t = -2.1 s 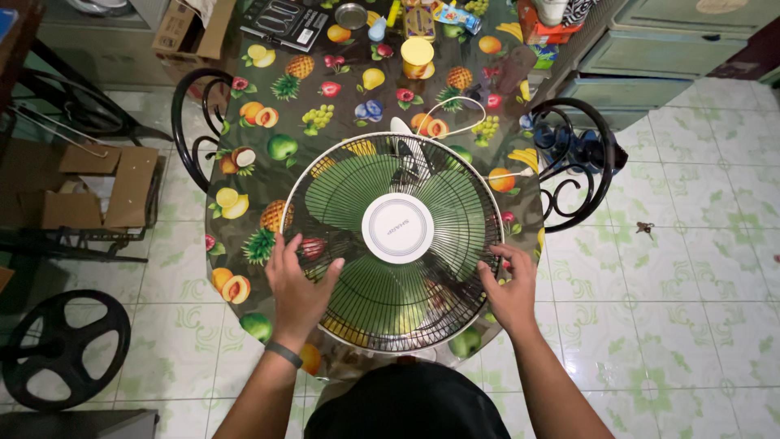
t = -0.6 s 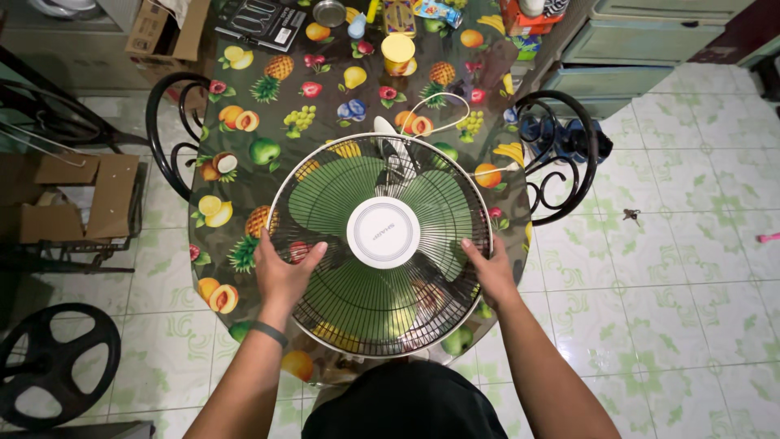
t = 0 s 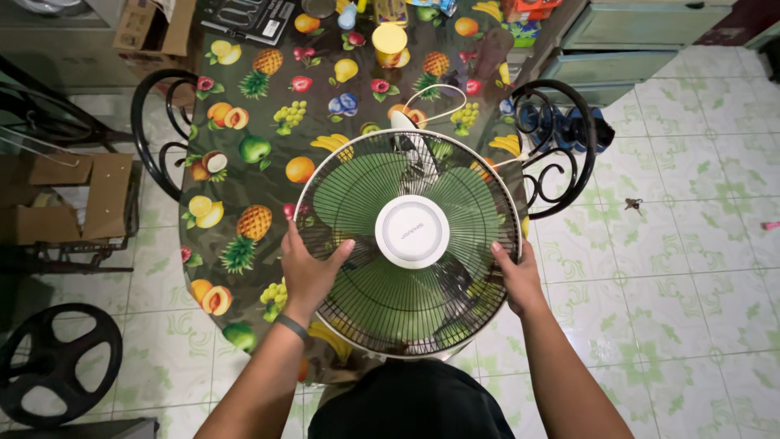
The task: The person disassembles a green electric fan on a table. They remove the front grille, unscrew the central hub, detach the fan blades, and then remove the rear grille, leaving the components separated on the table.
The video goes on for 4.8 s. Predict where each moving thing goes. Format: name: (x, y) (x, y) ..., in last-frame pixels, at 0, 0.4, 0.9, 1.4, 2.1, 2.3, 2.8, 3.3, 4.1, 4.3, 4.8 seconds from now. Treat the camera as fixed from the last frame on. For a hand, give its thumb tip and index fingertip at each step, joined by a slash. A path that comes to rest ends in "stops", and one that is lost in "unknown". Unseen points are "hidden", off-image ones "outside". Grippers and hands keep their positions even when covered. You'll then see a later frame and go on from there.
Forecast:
round wire front grille with white centre cap: (411, 233) (436, 224) (438, 222) (423, 219) (423, 219) (423, 219) (423, 219) (423, 219) (430, 221) (427, 225) (432, 220)
electric fan with green blades: (408, 239) (431, 231) (435, 230) (424, 227) stops
left hand: (351, 246)/(290, 216) (374, 241)/(315, 210) (373, 250)/(318, 225) (350, 276)/(311, 253) (384, 353)/(379, 340) (401, 362)/(383, 359) (404, 349)/(386, 361) (390, 336)/(368, 327) (352, 224)/(308, 201) (349, 228)/(324, 211) (357, 222)/(332, 207)
right hand: (496, 246)/(505, 237) (518, 239)/(524, 232) (505, 240)/(533, 216) (409, 306)/(406, 242) (400, 294)/(404, 242) (399, 294)/(404, 242) (398, 293)/(406, 242) (404, 284)/(407, 240) (502, 239)/(534, 218) (515, 246)/(533, 238) (521, 242)/(525, 234)

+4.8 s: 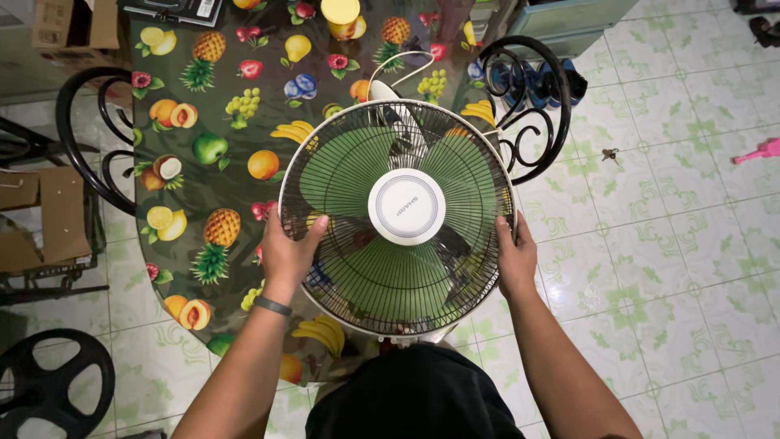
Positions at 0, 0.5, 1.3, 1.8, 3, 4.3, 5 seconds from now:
round wire front grille with white centre cap: (406, 207) (408, 206) (410, 193) (394, 206) (283, 230) (215, 266) (278, 256)
left hand: (324, 220)/(295, 206) (326, 217)/(299, 204) (327, 201)/(300, 188) (294, 218)/(266, 202) (117, 308)/(126, 297) (2, 393)/(43, 392) (161, 316)/(109, 321)
right hand: (501, 219)/(505, 209) (504, 220)/(507, 208) (505, 205)/(505, 194) (500, 219)/(506, 204) (365, 213)/(372, 201) (245, 265)/(265, 233) (303, 268)/(334, 248)

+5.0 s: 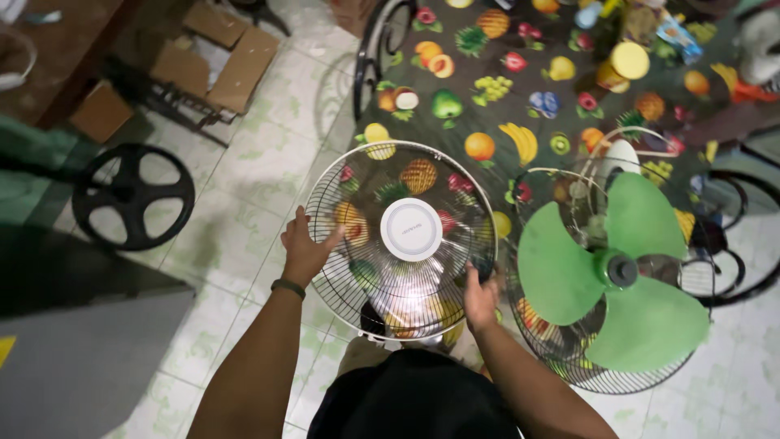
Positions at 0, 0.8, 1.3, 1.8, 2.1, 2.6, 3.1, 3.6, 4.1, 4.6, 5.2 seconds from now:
dark grey blade hub knob: (623, 271) (623, 271) (623, 271) (623, 271) (623, 271) (644, 287) (635, 285) (637, 285) (642, 283) (635, 288) (646, 289)
left hand: (344, 232)/(299, 207) (381, 228)/(344, 194) (450, 256)/(439, 216) (578, 310)/(584, 257) (621, 338)/(628, 279) (629, 328)/(634, 266) (627, 334)/(629, 268) (621, 331)/(629, 268) stops
right hand: (471, 267)/(494, 264) (438, 292)/(478, 263) (488, 333)/(483, 305) (632, 319)/(650, 307) (644, 302)/(669, 289) (644, 292)/(676, 289) (643, 278)/(659, 281) (642, 286)/(653, 282) (657, 269)/(674, 274) (644, 280)/(664, 289) (656, 298)/(676, 288)

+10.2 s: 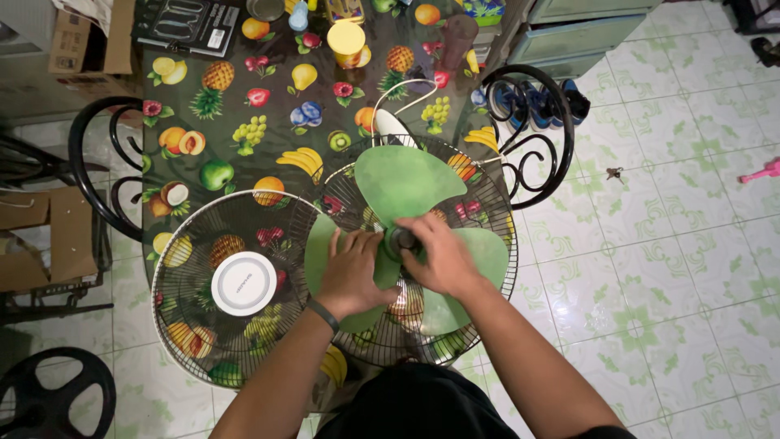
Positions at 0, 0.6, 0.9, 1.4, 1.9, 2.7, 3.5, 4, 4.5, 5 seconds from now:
dark grey blade hub knob: (406, 239) (404, 239) (406, 241) (404, 240) (404, 246) (403, 244) (404, 241) (404, 232) (416, 264) (387, 295)
left hand: (395, 294)/(377, 234) (397, 294)/(377, 234) (397, 293)/(377, 234) (396, 293)/(377, 234) (398, 296)/(380, 236) (399, 297)/(376, 235) (396, 295)/(376, 235) (398, 295)/(378, 234) (397, 292)/(385, 256) (394, 321)/(381, 278)
right hand: (406, 254)/(402, 225) (413, 256)/(398, 234) (415, 253)/(399, 235) (404, 251)/(397, 234) (409, 255)/(399, 244) (389, 232)/(419, 240) (397, 249)/(421, 247) (402, 238)/(410, 218) (412, 278)/(420, 256) (383, 306)/(389, 282)

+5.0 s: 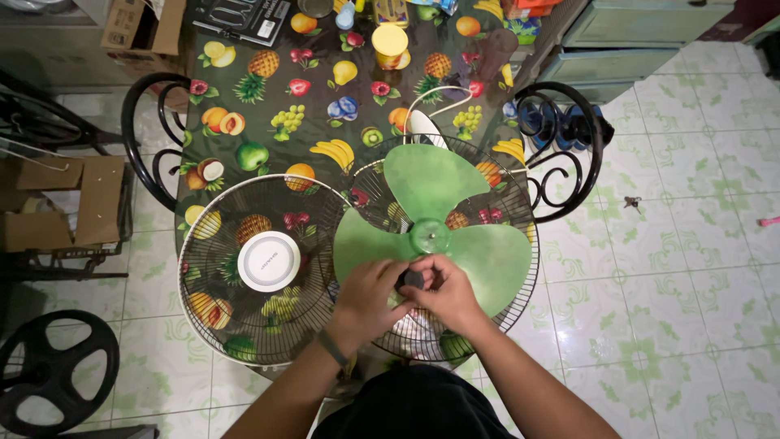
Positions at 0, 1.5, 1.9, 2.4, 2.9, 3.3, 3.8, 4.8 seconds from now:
round wire front grille with white centre cap: (268, 262) (268, 262) (256, 258) (259, 255) (252, 216) (259, 189) stops
dark grey blade hub knob: (411, 280) (214, 332) (193, 349) (202, 350) (207, 350) (210, 353) (222, 344) (263, 290)
left hand: (415, 305)/(408, 263) (231, 338)/(202, 318) (207, 356)/(182, 338) (212, 357)/(193, 340) (216, 359)/(201, 341) (220, 365)/(203, 344) (231, 350)/(218, 335) (270, 297)/(260, 283)
right hand: (404, 292)/(413, 270) (284, 344)/(276, 317) (282, 359)/(265, 324) (282, 357)/(253, 315) (288, 310)/(258, 268) (294, 281)/(283, 239) (292, 324)/(289, 277) (300, 344)/(313, 295)

